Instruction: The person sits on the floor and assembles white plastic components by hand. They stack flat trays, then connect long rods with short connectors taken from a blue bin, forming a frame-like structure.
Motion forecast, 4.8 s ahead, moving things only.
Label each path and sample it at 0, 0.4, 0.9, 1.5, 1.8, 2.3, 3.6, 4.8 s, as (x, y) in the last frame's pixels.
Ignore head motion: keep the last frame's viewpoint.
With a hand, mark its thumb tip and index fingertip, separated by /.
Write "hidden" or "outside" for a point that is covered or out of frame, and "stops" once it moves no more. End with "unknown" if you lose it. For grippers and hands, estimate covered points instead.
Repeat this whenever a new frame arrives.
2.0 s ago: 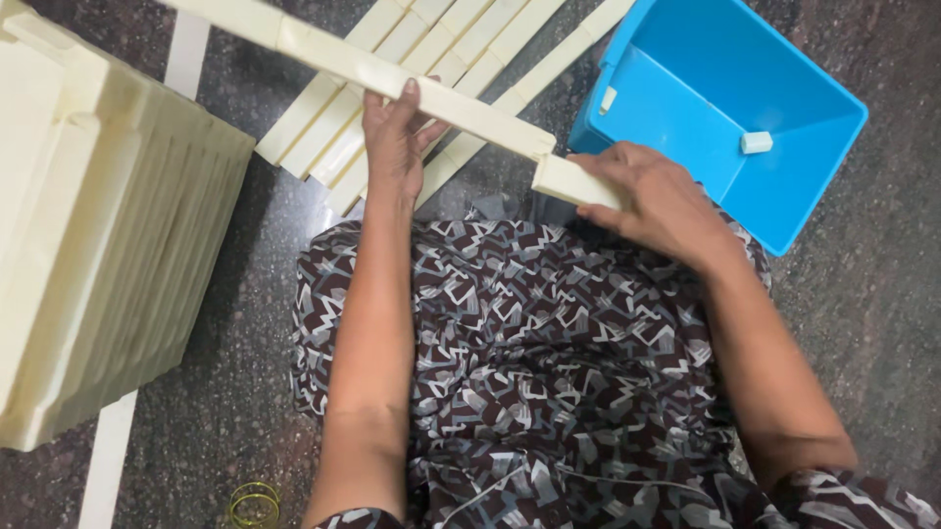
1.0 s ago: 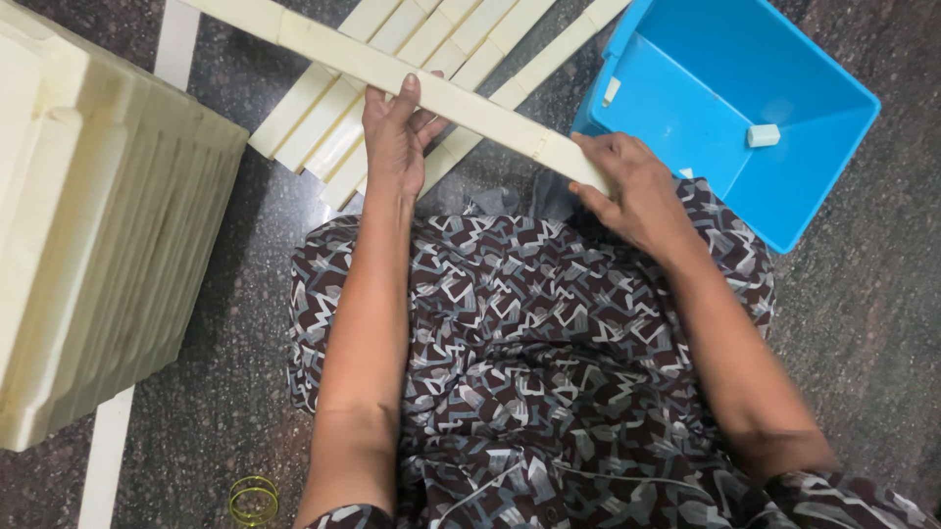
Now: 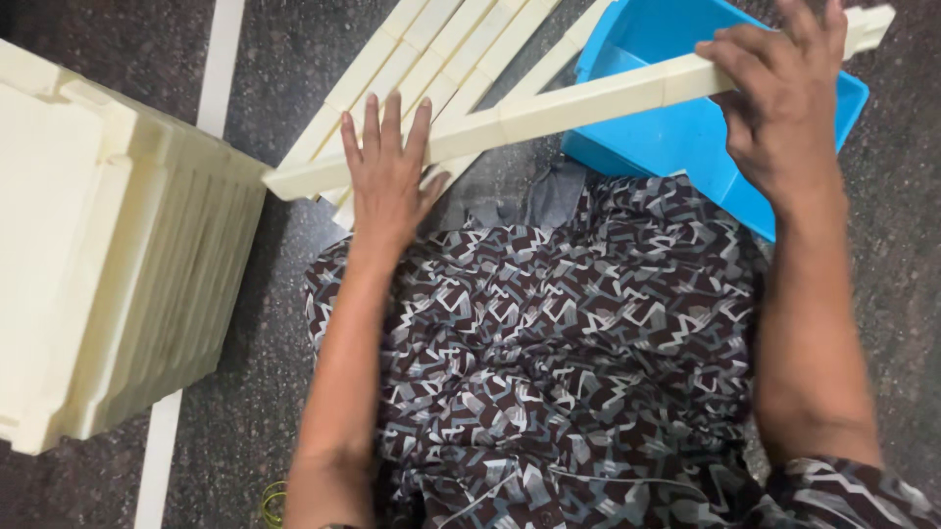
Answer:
long cream plastic rod: (573, 106) (447, 73) (469, 69) hidden hidden hidden hidden hidden
bundle of cream plastic rods: (426, 66) (426, 66) (426, 66) (463, 77) (472, 69) (479, 74) (490, 52) outside
blue plastic bin: (706, 118) (706, 118) (755, 74) (747, 61) stops
left hand: (436, 172)/(416, 114) (422, 145)/(394, 119) (463, 124)/(431, 92) (396, 121)/(342, 90) (418, 130)/(373, 92) (430, 137)/(405, 121) (459, 128)/(429, 123) (498, 103)/outside
right hand: (722, 98)/(708, 52) (543, 129)/(581, 50) (632, 102)/(646, 60) (458, 147)/(504, 103) (485, 131)/(523, 65) (507, 112)/(558, 72) (483, 105)/(489, 109) (485, 100)/(498, 28)

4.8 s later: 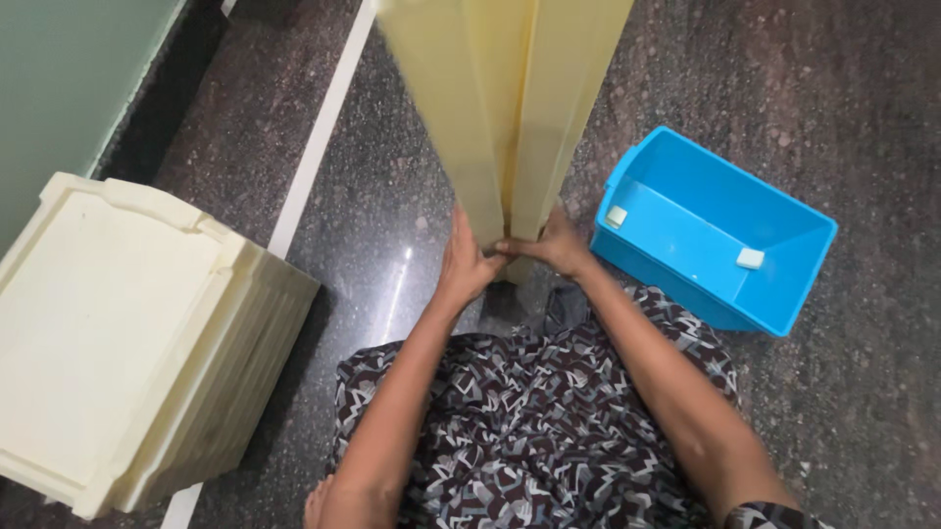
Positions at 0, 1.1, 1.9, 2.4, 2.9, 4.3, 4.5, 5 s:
bundle of cream plastic rods: (507, 169) (503, 162) (498, 169) (360, 183) (403, 255) (445, 263) (436, 262) (436, 249)
long cream plastic rod: hidden hidden (372, 102) (372, 102) (372, 102) (426, 167) (409, 183) (428, 198)
left hand: (512, 250)/(467, 184) (530, 199)/(495, 125) (519, 201)/(477, 146) (377, 193)/(367, 179) (377, 237)/(368, 242) (424, 255)/(402, 266) stops
right hand: (501, 247)/(511, 198) (502, 212)/(506, 158) (482, 234)/(497, 169) (389, 238)/(406, 148) (433, 242)/(440, 223) (531, 252)/(539, 207) (511, 253)/(529, 226) (538, 244)/(549, 224)

